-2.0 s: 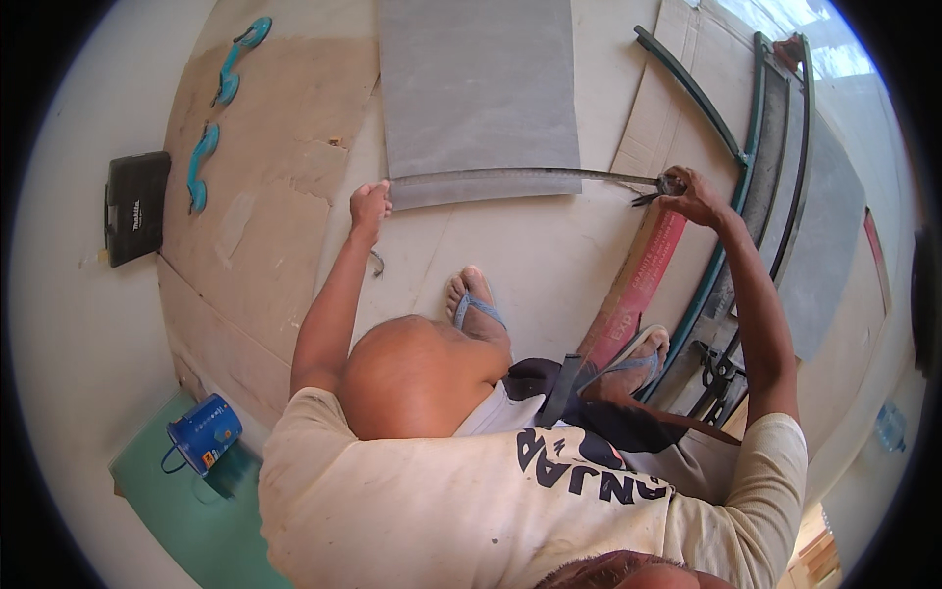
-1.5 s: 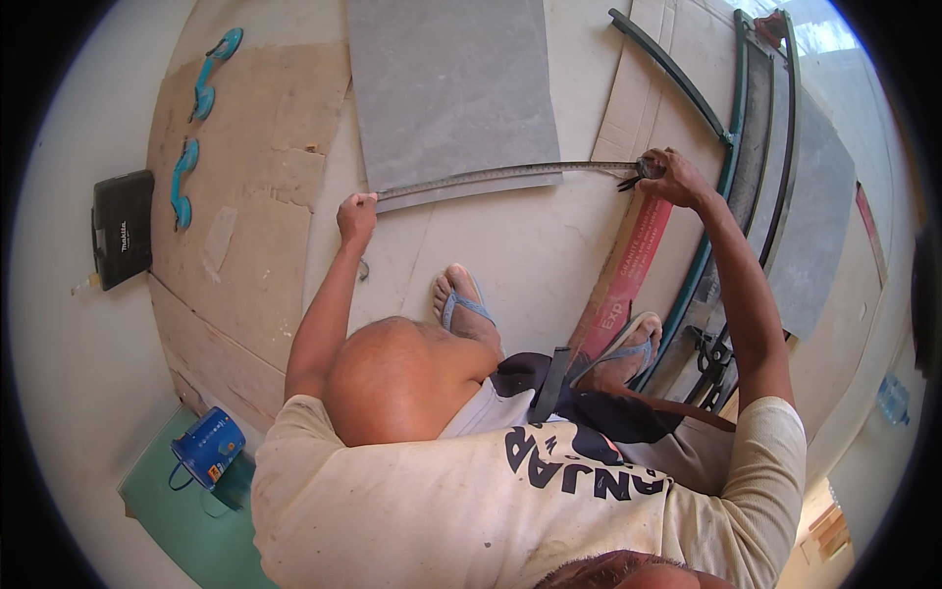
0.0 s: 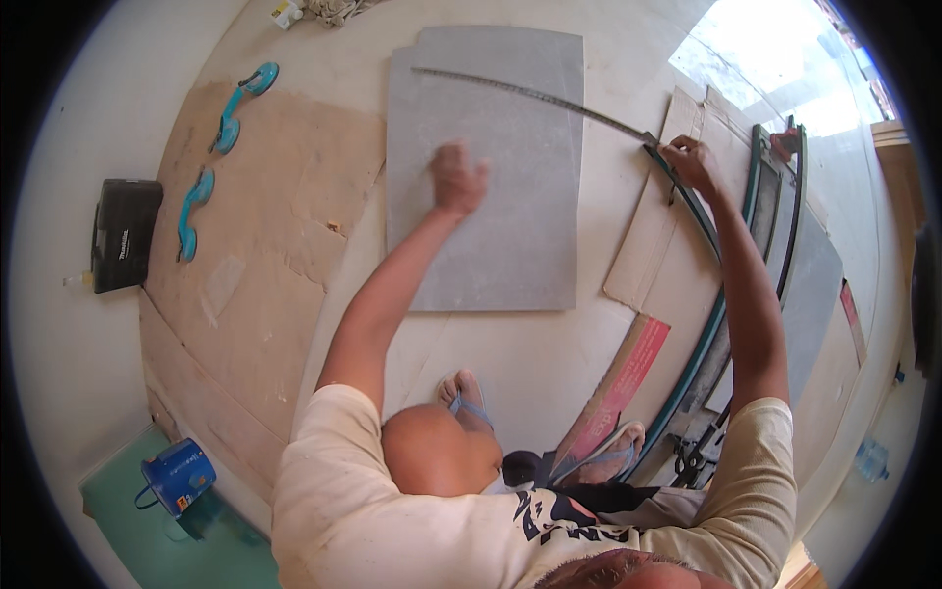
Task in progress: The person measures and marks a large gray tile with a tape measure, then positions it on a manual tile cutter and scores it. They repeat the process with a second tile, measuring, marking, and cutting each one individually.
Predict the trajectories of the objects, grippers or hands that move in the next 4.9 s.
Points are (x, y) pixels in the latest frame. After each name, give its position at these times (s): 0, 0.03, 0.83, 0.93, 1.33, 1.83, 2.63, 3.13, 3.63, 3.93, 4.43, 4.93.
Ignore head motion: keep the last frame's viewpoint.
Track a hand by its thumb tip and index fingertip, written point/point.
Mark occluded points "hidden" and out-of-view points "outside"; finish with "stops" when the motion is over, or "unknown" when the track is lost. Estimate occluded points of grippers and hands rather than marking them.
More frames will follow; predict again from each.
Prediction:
tape measure: (677, 152) (679, 142) (621, 58) (627, 58) (622, 54) (622, 49) (617, 50) (676, 159) (664, 289) (655, 288) (646, 282) (642, 284)
left hand: (489, 166)/(468, 141) (508, 167)/(492, 138) (582, 183)/(577, 155) (584, 183)/(580, 155) (582, 184)/(579, 156) (583, 184)/(581, 155) (581, 182)/(577, 155) (573, 183)/(567, 153) (391, 282)/(380, 274) (392, 291)/(390, 288) stops
right hand: (664, 148)/(671, 154) (665, 138)/(673, 145) (608, 57)/(607, 57) (608, 55)/(613, 55) (604, 50)/(614, 49) (604, 46)/(614, 45) (602, 47)/(611, 48) (657, 153)/(665, 155) (649, 293)/(657, 293) (639, 293)/(648, 290) (631, 291)/(640, 285) (628, 292)/(637, 284)

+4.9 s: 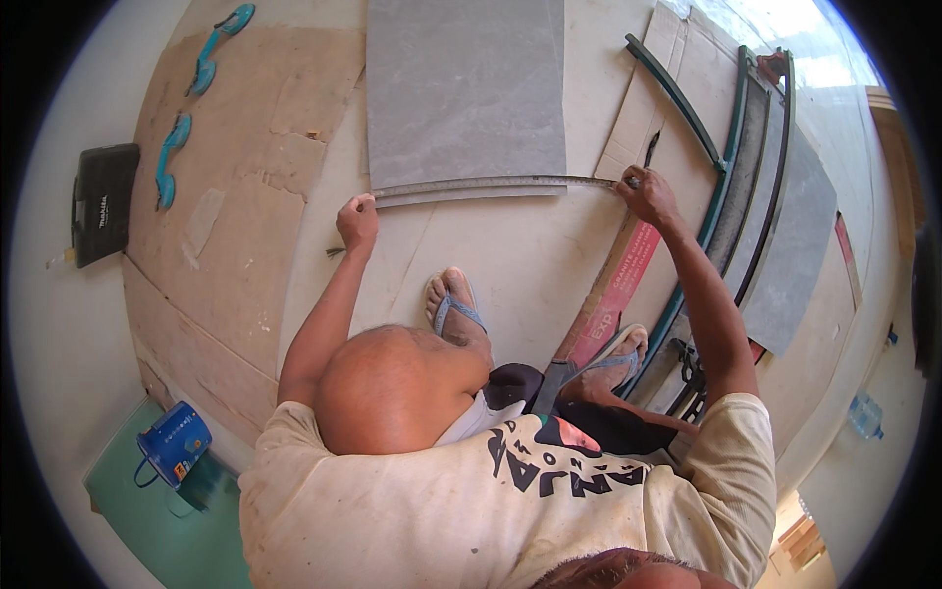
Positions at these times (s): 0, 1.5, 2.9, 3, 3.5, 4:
tape measure: (633, 183) (622, 251) (619, 286) stops
large square gray tile: (790, 228) (790, 228) (762, 231) (761, 236) (754, 238) (740, 231)
left hand: (368, 197)/(370, 198) (650, 292)/(651, 245) (724, 223)/(714, 221) (731, 217)/(723, 216) (716, 217)/(713, 215) (700, 226)/(696, 223)
right hand: (618, 186)/(627, 180) (666, 244)/(643, 239) (729, 326)/(726, 325) (725, 327)/(722, 326) (723, 333)/(720, 331) (705, 336)/(701, 332)

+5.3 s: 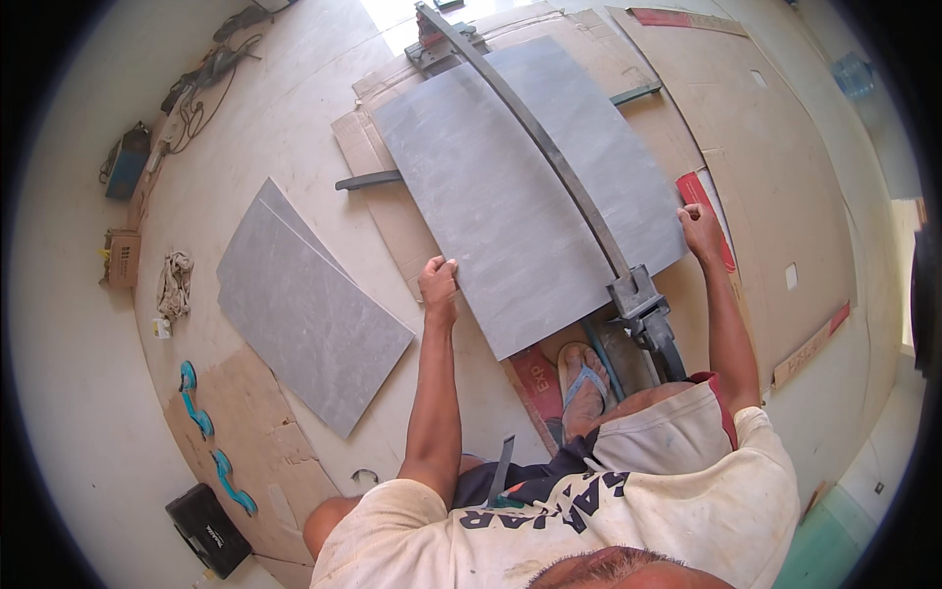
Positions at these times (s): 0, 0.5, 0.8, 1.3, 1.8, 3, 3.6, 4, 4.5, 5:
large square gray tile: (530, 191) (478, 215) (474, 216) (474, 215) (473, 216) (421, 253) (406, 261) (382, 274) (185, 274) hidden
left hand: (454, 262)/(455, 260) (404, 291)/(406, 293) (399, 286)/(402, 295) (399, 282)/(404, 294) (398, 274)/(405, 291) (323, 301)/(336, 327) (296, 291)/(311, 313) (256, 301)/(265, 326) (64, 378)/(88, 402) unknown
right hand: (681, 210)/(688, 212) (647, 178)/(651, 176) (601, 173)/(599, 169) (531, 182)/(570, 158) (576, 163)/(597, 165) (534, 207)/(561, 197) (547, 264)/(564, 255) (525, 284)/(531, 282) (423, 281)/(424, 281) (352, 425)/(362, 395)

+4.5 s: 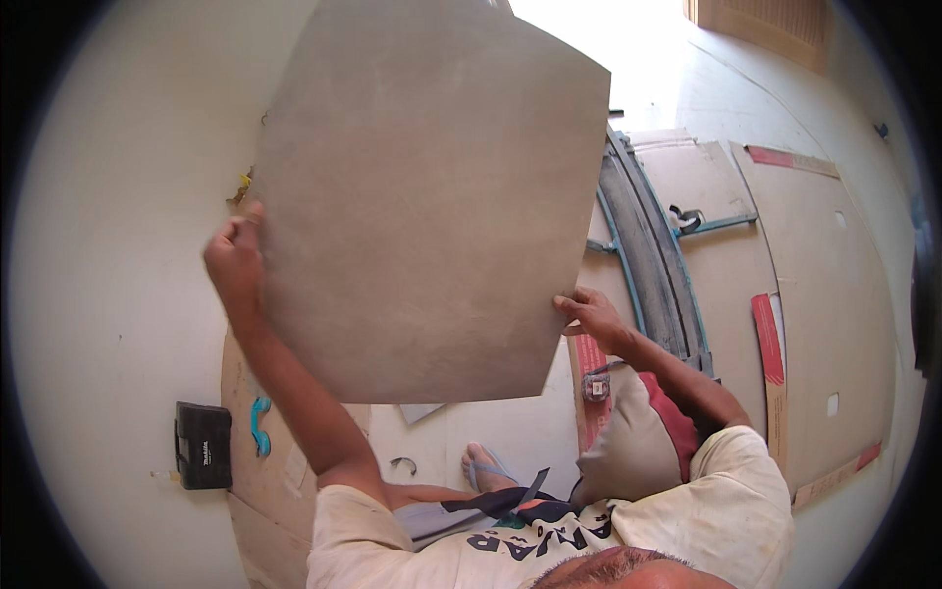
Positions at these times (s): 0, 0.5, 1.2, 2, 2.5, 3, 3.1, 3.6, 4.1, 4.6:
large square gray tile: (427, 206) (358, 126) (456, 183) (523, 173) (574, 198) (498, 213) (488, 204) (441, 271) (467, 327) (464, 330)
right hand: (556, 301)/(552, 306) (498, 345)/(500, 342) (509, 413)/(506, 410) unknown

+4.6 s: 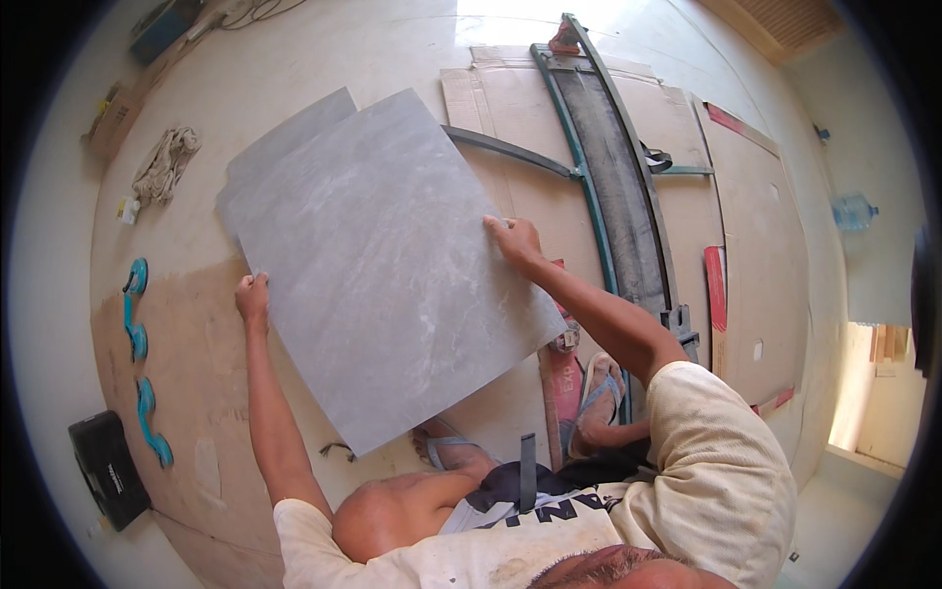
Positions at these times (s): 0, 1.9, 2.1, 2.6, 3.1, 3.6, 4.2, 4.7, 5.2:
tape measure: (567, 337) (567, 337) (567, 337) (567, 337) (563, 338) (515, 347) (506, 364) (496, 355) (497, 363)
left hand: (263, 274)/(261, 287) (277, 273)/(267, 276) (281, 275)/(268, 278) (296, 301)/(277, 300) (459, 338)/(448, 319) (502, 348)/(506, 341) (492, 361)/(497, 356) (488, 361)/(491, 344) (485, 362)/(481, 362)
right hand: (489, 219)/(497, 236) (476, 223)/(487, 232) (477, 224)/(486, 231) (501, 238)/(507, 227) (568, 353)/(557, 315) (512, 369)/(504, 337) (508, 384)/(502, 349) (492, 368)/(490, 330) (494, 391)/(481, 334)

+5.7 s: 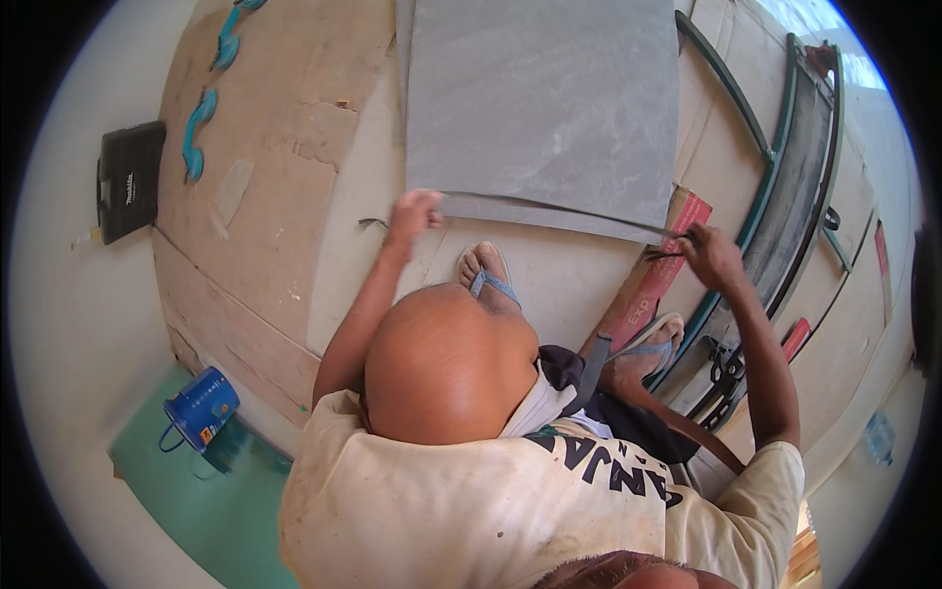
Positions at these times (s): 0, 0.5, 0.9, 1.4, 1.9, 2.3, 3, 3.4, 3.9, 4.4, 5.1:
tape measure: (693, 240) (699, 242) (695, 242) (693, 242) (616, 257) (490, 248) (400, 130) (392, 31) (328, 7) outside outside
left hand: (438, 195)/(442, 199) (408, 196)/(407, 199) (409, 200)/(406, 203) (407, 200)/(399, 196) (499, 158)/(484, 125) (511, 244)/(507, 239) (428, 125)/(414, 128) (416, 29)/(401, 40) outside/(355, 7) outside outside
right hand: (683, 242)/(692, 234) (691, 242)/(699, 237) (684, 243)/(696, 237) (682, 242)/(692, 237) (608, 233)/(605, 236) (572, 209)/(566, 216) (659, 164)/(674, 165) (642, 89)/(655, 70) (780, 69)/(785, 47) (676, 1)/outside outside

